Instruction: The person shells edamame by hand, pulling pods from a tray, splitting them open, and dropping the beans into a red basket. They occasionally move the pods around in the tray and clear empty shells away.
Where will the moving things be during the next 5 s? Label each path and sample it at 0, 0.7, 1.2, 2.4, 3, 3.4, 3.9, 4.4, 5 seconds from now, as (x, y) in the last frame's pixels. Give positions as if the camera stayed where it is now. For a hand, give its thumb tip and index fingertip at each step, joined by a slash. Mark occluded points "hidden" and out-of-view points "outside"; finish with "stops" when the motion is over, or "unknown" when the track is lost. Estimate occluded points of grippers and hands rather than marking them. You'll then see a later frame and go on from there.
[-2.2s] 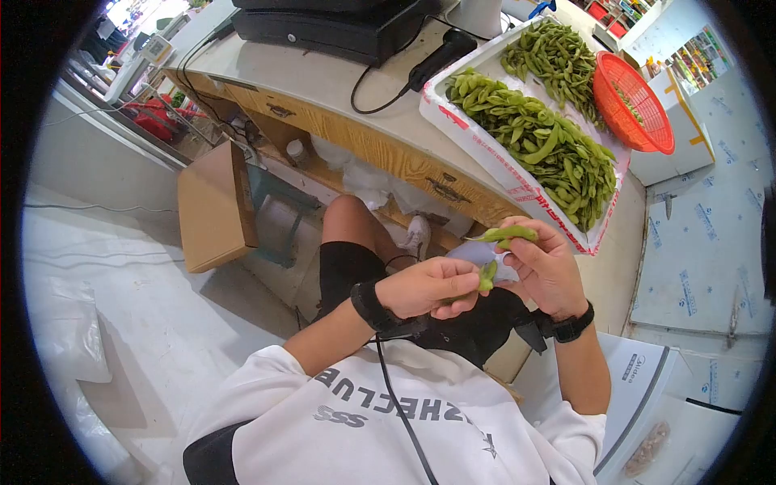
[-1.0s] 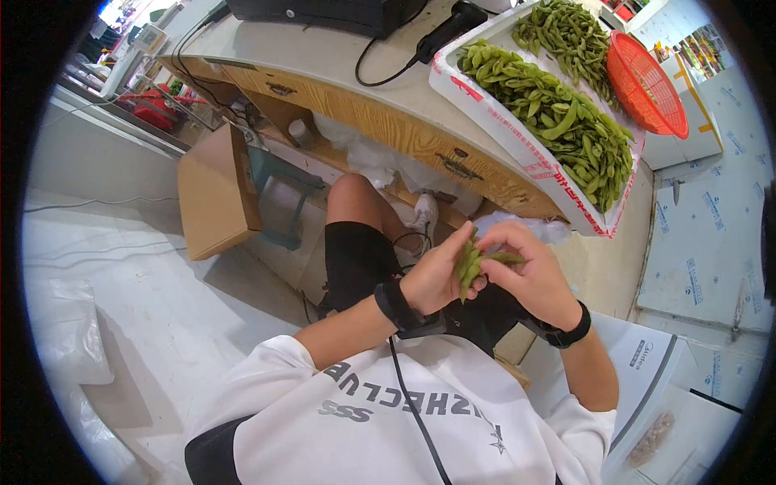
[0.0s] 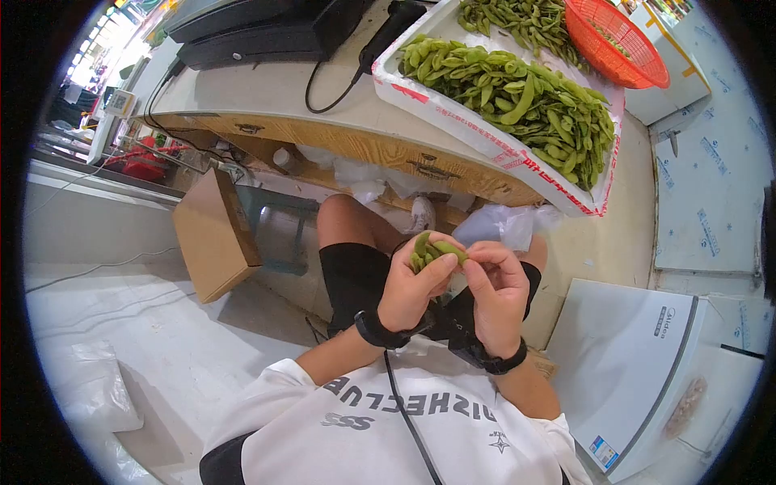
bunch of green edamame pods: (422, 253) (419, 244) (420, 258) (429, 268) (422, 268) (432, 273) (425, 267) (418, 265) (430, 275)
green edamame pod: (450, 250) (458, 248) (456, 250) (466, 250) (461, 258) (460, 259) (456, 262) (450, 268) (456, 270)
left hand: (452, 259)/(457, 246) (446, 254)/(445, 240) (450, 262)/(450, 252) (457, 268)/(457, 251) (445, 263)/(446, 257) (448, 268)/(449, 260) (446, 265)/(446, 260) (442, 267)/(442, 262) (450, 276)/(448, 264)
right hand: (471, 264)/(474, 256) (471, 263)/(469, 247) (468, 267)/(461, 260) (464, 260)/(464, 259) (453, 259)/(452, 253) (457, 264)/(448, 252) (460, 264)/(446, 252) (461, 267)/(445, 256) (462, 270)/(447, 253)

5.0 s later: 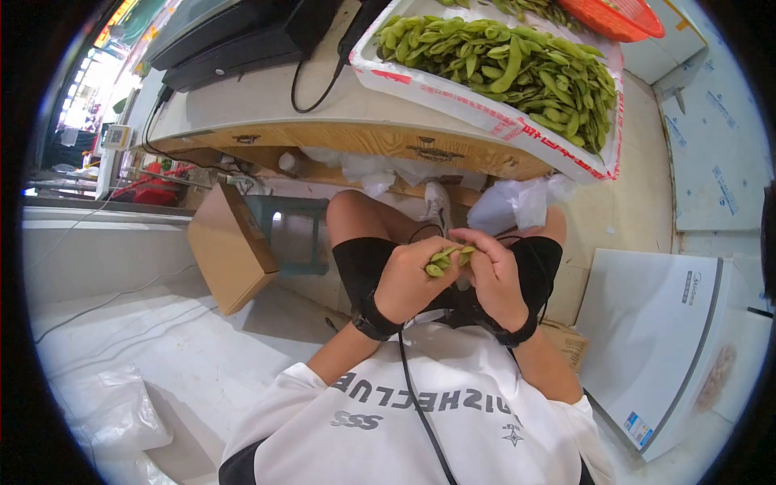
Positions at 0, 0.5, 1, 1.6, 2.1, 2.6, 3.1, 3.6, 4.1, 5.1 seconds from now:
bunch of green edamame pods: (439, 262) (420, 275) (437, 309) (458, 288) (350, 39) (358, 14) (433, 225) (403, 190) (427, 212) (421, 196)
green edamame pod: (466, 253) (455, 263) (468, 294) (480, 270) hidden hidden hidden hidden hidden hidden
green edamame pod: hidden hidden hidden hidden hidden hidden (459, 214) (464, 208) (473, 204) (472, 196)
handful of shelled edamame beans: hidden hidden hidden hidden hidden hidden (501, 226) (520, 197) (513, 195) hidden
left hand: (460, 261)/(457, 248) (442, 267)/(444, 256) (453, 309)/(456, 295) (465, 290)/(473, 268) (370, 16)/(365, 13) outside (464, 237)/(469, 235) (435, 193)/(446, 194) (458, 219)/(459, 214) (452, 208)/(453, 205)
right hand: (473, 253)/(455, 237) (475, 267)/(459, 260) (458, 302)/(458, 293) (482, 276)/(475, 266) (490, 227)/(473, 231) (507, 234)/(488, 237) (465, 228)/(463, 224) (488, 193)/(494, 196) (484, 190)/(487, 189) (475, 206)/(474, 207)

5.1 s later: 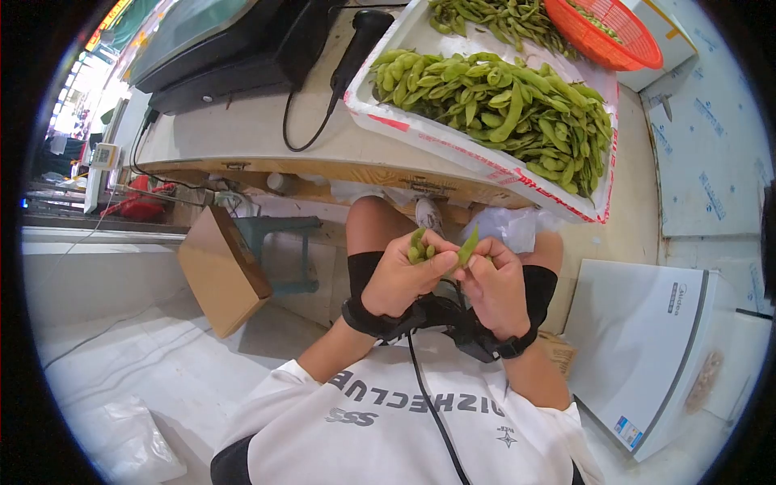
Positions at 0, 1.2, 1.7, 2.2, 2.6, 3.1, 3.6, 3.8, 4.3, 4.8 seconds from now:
bunch of green edamame pods: (420, 247) (415, 241) (371, 211) (383, 54) (426, 243) (434, 291) (427, 269) (414, 260) (403, 263) (404, 266)
green edamame pod: (468, 246) (459, 256) (429, 199) hidden hidden hidden hidden hidden hidden hidden
green edamame pod: hidden hidden hidden hidden hidden (453, 281) (466, 270) (455, 254) (444, 256) (443, 262)
handful of shelled edamame beans: hidden hidden hidden hidden (502, 274) (483, 281) (498, 272) hidden hidden hidden
left hand: (449, 259)/(450, 255) (439, 245)/(446, 255) (408, 203)/(414, 204) (409, 38)/(390, 40) (455, 249)/(455, 238) (458, 300)/(462, 294) (453, 274)/(459, 280) (438, 261)/(444, 266) (425, 260)/(438, 270) (426, 266)/(438, 276)
right hand: (470, 255)/(469, 256) (470, 262)/(470, 262) (474, 245)/(458, 256) (479, 267)/(458, 270) (475, 280)/(469, 264) (454, 284)/(452, 276) (478, 265)/(472, 262) (476, 321)/(472, 305) (442, 483)/(454, 467) (472, 467)/(486, 445)

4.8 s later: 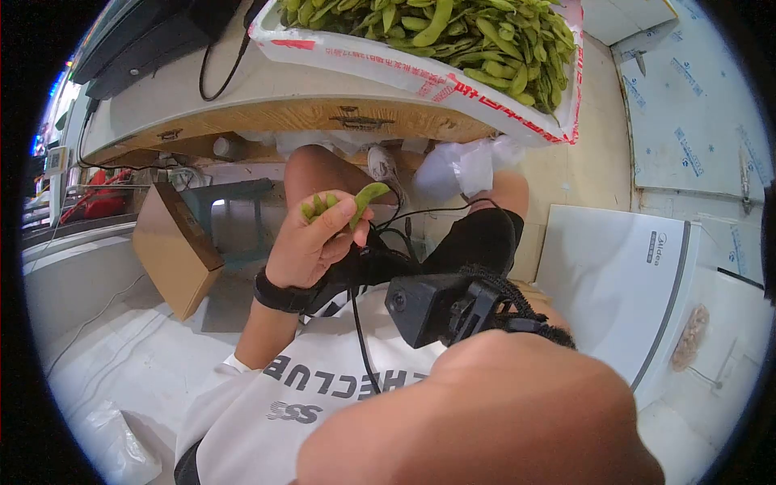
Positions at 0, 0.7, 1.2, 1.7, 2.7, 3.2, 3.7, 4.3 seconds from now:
bunch of green edamame pods: (319, 206) (318, 204) (316, 205) (314, 211) (379, 300) (386, 325) (401, 321) (387, 326)
green edamame pod: (367, 196) (367, 193) (361, 195) (365, 195) (433, 286) (431, 313) (449, 315) (428, 316)
handful of shelled edamame beans: hidden hidden hidden hidden (468, 312) (463, 334) (477, 341) (457, 329)
left hand: (345, 203)/(363, 215) (345, 200)/(362, 213) (340, 200)/(360, 216) (349, 213)/(357, 218) (423, 311)/(407, 301) (425, 335)/(415, 331) (440, 331)/(431, 328) (421, 335)/(411, 331)
right hand: outside/(398, 463) (323, 457)/(320, 443) (299, 387)/(301, 390) (325, 311)/(296, 275) (440, 306)/(432, 296) (436, 328)/(433, 324) (455, 332)/(452, 322) (430, 324)/(434, 323)

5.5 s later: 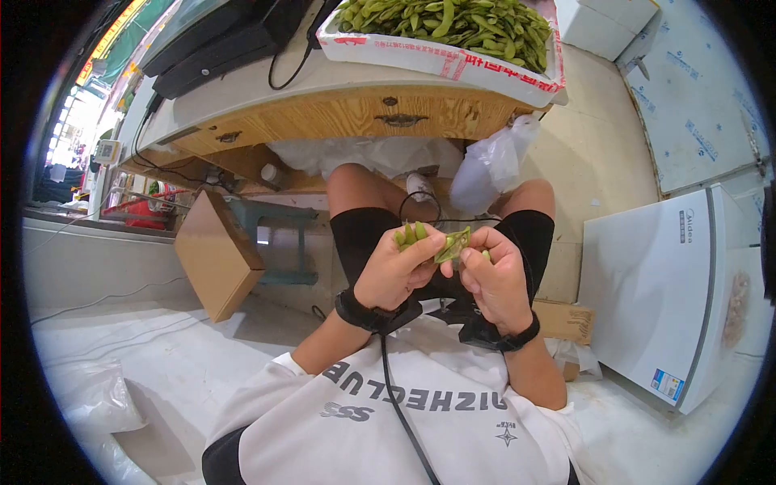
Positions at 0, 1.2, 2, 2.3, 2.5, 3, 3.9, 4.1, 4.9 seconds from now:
bunch of green edamame pods: (411, 234) outside (427, 157) (397, 140) (401, 140) (397, 139) (399, 142) (393, 137) (404, 152)
green edamame pod: (453, 246) outside hidden hidden hidden hidden hidden hidden hidden
green edamame pod: hidden hidden hidden (448, 131) (447, 126) (444, 133) (441, 138) (436, 136) (446, 157)
handful of shelled edamame beans: (486, 255) hidden (473, 130) (485, 119) (480, 118) (478, 135) (471, 144) (468, 148) hidden
left hand: (435, 236)/(441, 245) outside (449, 161)/(450, 141) (438, 135)/(445, 133) (439, 134)/(439, 135) (435, 133)/(432, 140) (428, 130)/(432, 141) (418, 124)/(427, 134) (437, 140)/(435, 156)
right hand: (464, 250)/(465, 249) (487, 148)/(474, 154) (439, 136)/(439, 125) (460, 120)/(459, 123) (457, 117)/(453, 118) (454, 135)/(454, 136) (447, 146)/(452, 146) (447, 151)/(452, 151) (450, 144)/(453, 145)

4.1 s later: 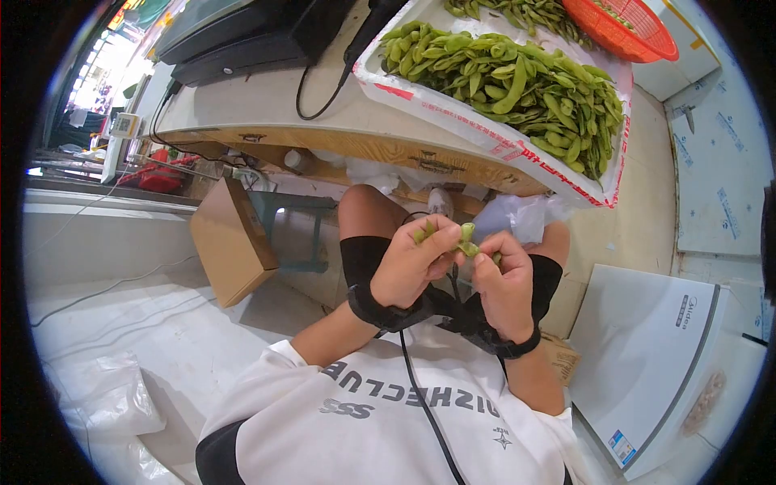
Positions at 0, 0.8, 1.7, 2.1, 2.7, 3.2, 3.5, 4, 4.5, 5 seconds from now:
bunch of green edamame pods: (423, 234) (431, 257) (424, 245) (414, 250) (429, 250) (431, 252) (435, 262) (428, 270) (427, 254) (427, 258)
green edamame pod: (467, 240) (471, 270) (459, 278) (453, 276) (464, 254) (464, 241) (459, 239) (464, 256) (472, 257) (463, 266)
handful of shelled edamame beans: (496, 258) hidden (488, 274) (489, 273) (491, 272) (491, 267) (491, 267) (490, 267) hidden hidden
left hand: (452, 227)/(458, 236) (466, 255)/(460, 265) (458, 251)/(451, 252) (447, 257)/(440, 258) (464, 261)/(463, 252) (457, 250)/(458, 243) (451, 253)/(447, 246) (456, 268)/(452, 262) (455, 256)/(449, 254) (457, 261)/(450, 255)
right hand: (474, 256)/(479, 257) (479, 256)/(482, 255) (461, 269)/(468, 264) (460, 272)/(461, 268) (472, 264)/(477, 261) (470, 254)/(470, 251) (466, 255)/(470, 237) (472, 258)/(465, 252) (487, 250)/(471, 248) (476, 256)/(460, 251)

